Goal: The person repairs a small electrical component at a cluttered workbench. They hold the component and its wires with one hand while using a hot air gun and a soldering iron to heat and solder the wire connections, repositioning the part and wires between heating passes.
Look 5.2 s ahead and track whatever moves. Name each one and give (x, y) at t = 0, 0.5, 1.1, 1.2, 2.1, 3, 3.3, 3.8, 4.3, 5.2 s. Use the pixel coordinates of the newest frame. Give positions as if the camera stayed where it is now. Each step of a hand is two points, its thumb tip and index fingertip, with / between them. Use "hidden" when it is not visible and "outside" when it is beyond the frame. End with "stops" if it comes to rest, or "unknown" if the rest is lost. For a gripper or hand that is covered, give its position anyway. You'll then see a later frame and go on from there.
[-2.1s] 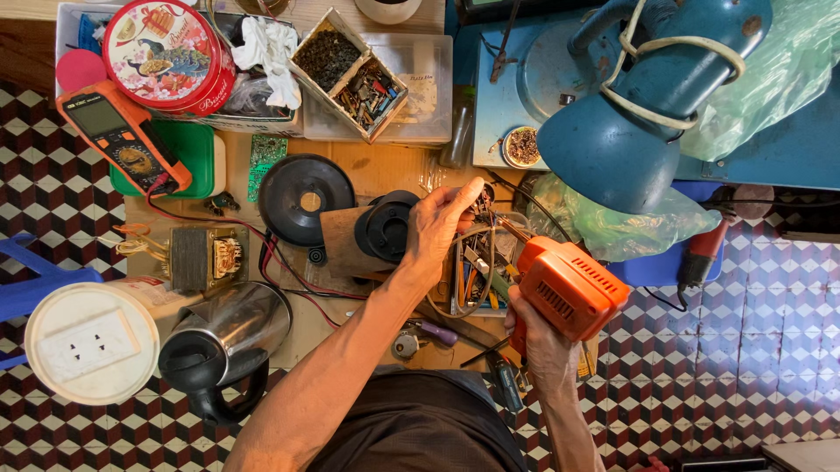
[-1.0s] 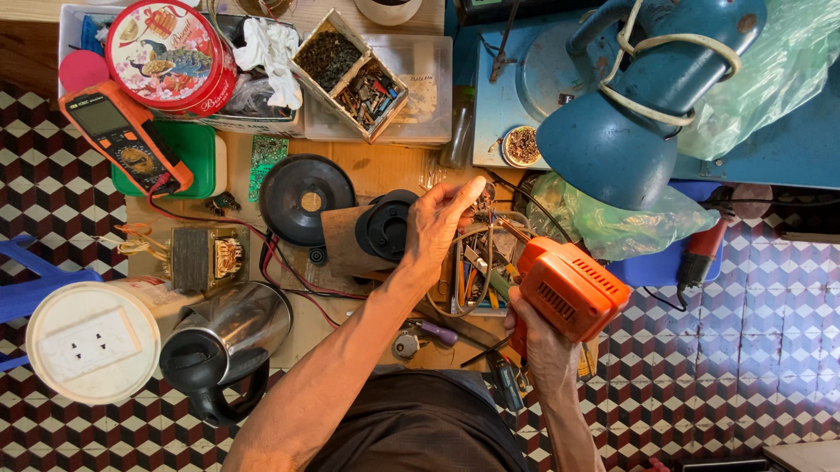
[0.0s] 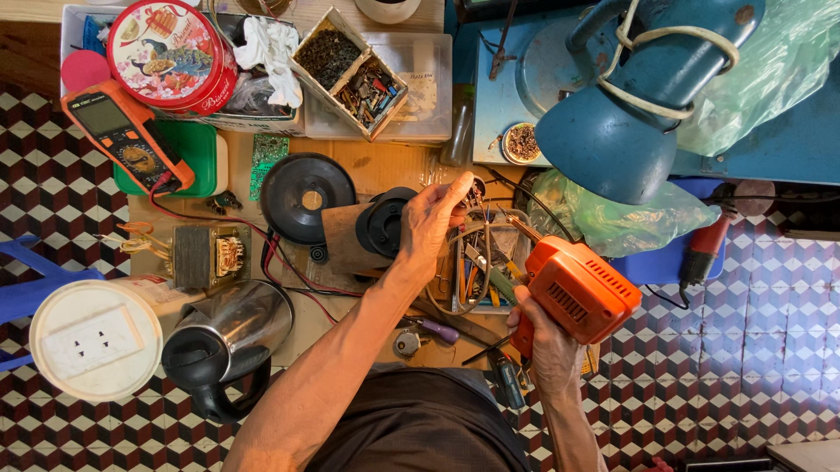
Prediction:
orange soldering gun: (577, 290) (569, 301) (674, 333) (750, 306) (766, 125) (760, 115) stops
small round black connector with wires: (471, 195) (460, 199) (460, 187) (461, 189) (455, 180) (459, 179) (461, 175) (465, 172) (459, 167) (457, 180)
left hand: (463, 184)/(461, 193) (449, 187)/(447, 201) (452, 171)/(453, 185) (450, 173)/(450, 189) (444, 165)/(443, 178) (449, 165)/(457, 175) (452, 162)/(462, 169) (448, 159)/(470, 156) (443, 155)/(465, 152) (442, 165)/(466, 157)
right hand: (523, 298)/(529, 278) (513, 307)/(522, 286) (615, 312)/(620, 307) (707, 285)/(730, 288) (751, 147)/(790, 143) (476, 218)/(475, 215) (476, 214)/(482, 208) (479, 216)/(483, 209) (478, 206)/(480, 199) (476, 219)/(480, 206)

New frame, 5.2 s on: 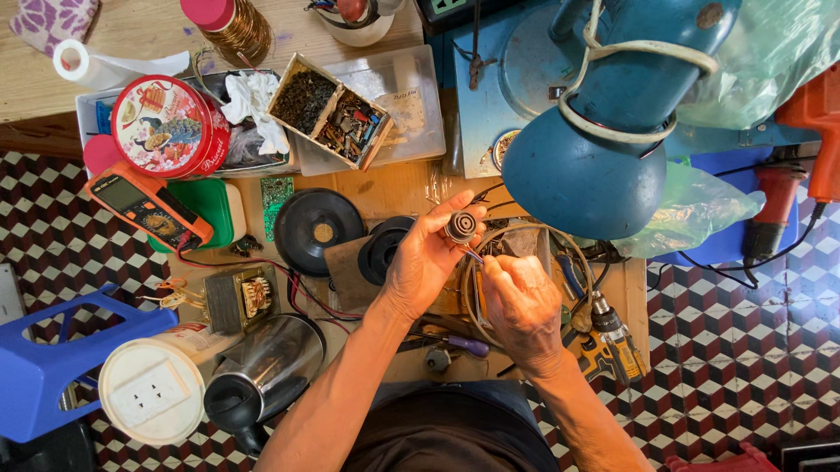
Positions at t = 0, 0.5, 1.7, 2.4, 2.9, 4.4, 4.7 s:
small round black connector with wires: (461, 227) (459, 232) (476, 244) (477, 243) (479, 248) stops
left hand: (443, 213)/(470, 195) (441, 220)/(469, 197) (460, 230)/(477, 231) (461, 228)/(474, 234) (464, 235)/(477, 230) (470, 234)/(478, 236) (473, 233)/(476, 233)
right hand: (486, 269)/(486, 259) (487, 278)/(487, 265) (505, 269)/(502, 262) stops

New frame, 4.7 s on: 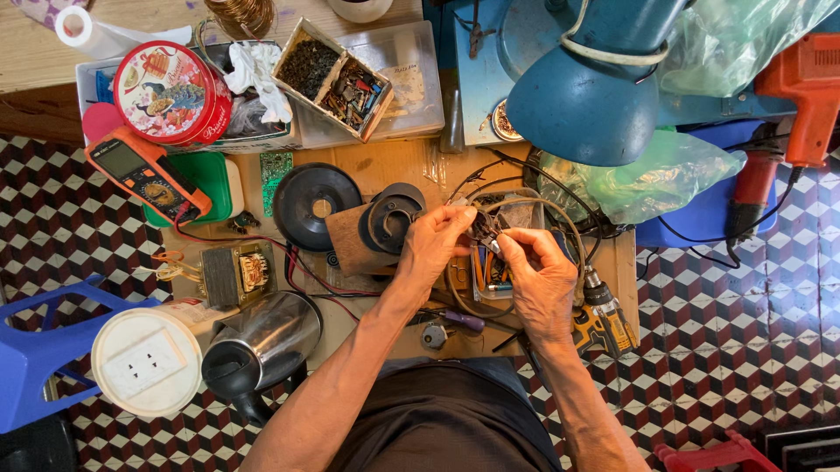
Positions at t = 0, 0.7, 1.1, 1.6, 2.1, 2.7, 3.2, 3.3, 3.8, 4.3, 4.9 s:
small round black connector with wires: (482, 227) (493, 232) (494, 239) (496, 219) (505, 209) (500, 203) (499, 201) (498, 203) (494, 218) stops
left hand: (470, 210)/(473, 212) (483, 245)/(490, 231) (486, 245)/(478, 242) (489, 236)/(488, 188) (502, 234)/(504, 188) (491, 215)/(497, 187) (493, 214)/(493, 185) (492, 215)/(492, 181) (488, 210)/(490, 200) (493, 217)/(489, 206) (495, 219)/(490, 205)
right hand: (503, 241)/(503, 233) (502, 244)/(507, 230) (503, 251)/(508, 241) (527, 227)/(521, 227) (550, 218)/(541, 219) (531, 225)/(527, 219) (520, 227)/(518, 221) (518, 226)/(516, 223) (515, 230)/(518, 230) (514, 236)/(518, 239) (512, 237)/(519, 245)

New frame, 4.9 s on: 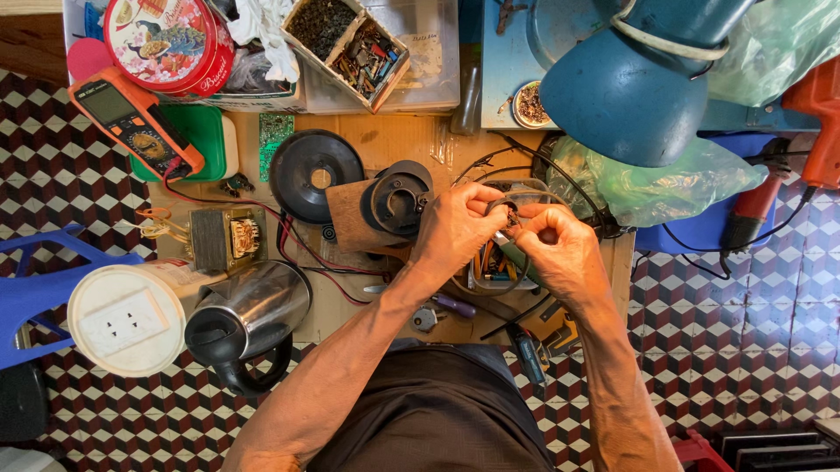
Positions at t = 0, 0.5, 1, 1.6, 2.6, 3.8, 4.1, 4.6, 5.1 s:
small round black connector with wires: (503, 212) (503, 211) (505, 211) (512, 214) (505, 219) (511, 218) (505, 230) (515, 229) (519, 251)
left hand: (503, 212)/(499, 197) (507, 211)/(502, 194) (509, 204)/(503, 193) (517, 207)/(523, 186) (497, 204)/(505, 192) (491, 232)/(500, 222) (493, 238)/(497, 229) (500, 236)/(503, 227) (504, 247)/(507, 237)
right hand: (518, 232)/(523, 241) (517, 231)/(519, 238) (521, 230)/(516, 230) (530, 230)/(522, 232) (524, 237)/(521, 230) (518, 238)/(529, 206) (510, 241)/(515, 229) (530, 247)/(537, 223) (529, 246)/(522, 263)

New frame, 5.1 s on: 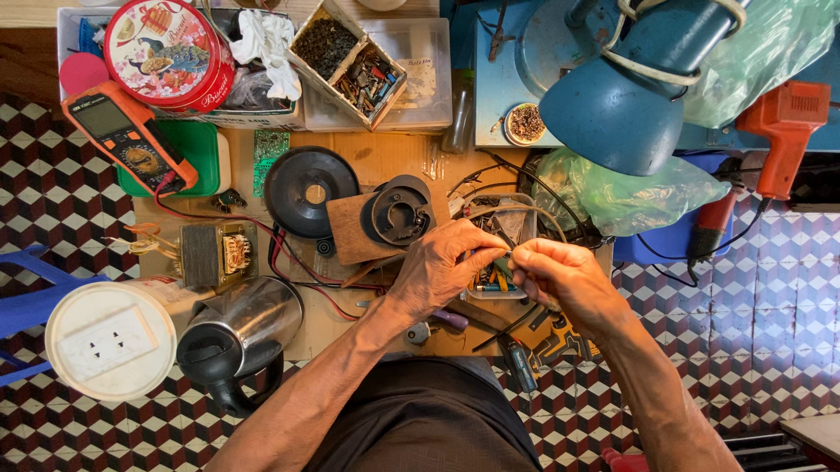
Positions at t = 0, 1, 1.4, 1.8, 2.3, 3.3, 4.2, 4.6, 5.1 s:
small round black connector with wires: (512, 258) (500, 250) (495, 247) (512, 244) (504, 244) (500, 247) (500, 249) (502, 250) (510, 249)
left hand: (499, 254)/(501, 245) (492, 264)/(495, 258) (482, 266)/(483, 258) (490, 261)/(493, 254) (478, 239)/(483, 232) (489, 238)/(482, 236) (490, 241)/(481, 238) (490, 244)/(482, 241) (494, 253)/(491, 244)
right hand: (519, 254)/(513, 271) (546, 233)/(531, 243) (521, 218)/(491, 235) (526, 215)/(494, 230) (526, 236)/(501, 224) (516, 247)/(505, 231) (512, 246)/(504, 230) (514, 249)/(505, 231) (511, 248)/(512, 229)

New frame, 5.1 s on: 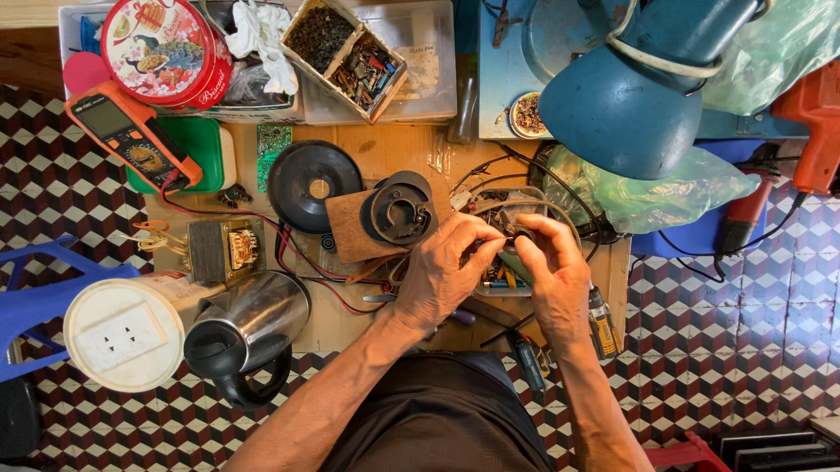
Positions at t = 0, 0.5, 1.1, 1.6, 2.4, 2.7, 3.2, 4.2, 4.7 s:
left hand: (498, 246)/(495, 236) (499, 240)/(495, 233) (508, 245)/(503, 235) (506, 242)/(504, 233) (502, 231)/(500, 224) stops
right hand: (518, 240)/(520, 220) (509, 244)/(515, 227) (526, 241)/(517, 249) (524, 248)/(522, 233) (542, 209)/(497, 224) (549, 230)/(518, 225) (545, 239)/(517, 217) (532, 250)/(518, 222) (530, 251)/(518, 222)

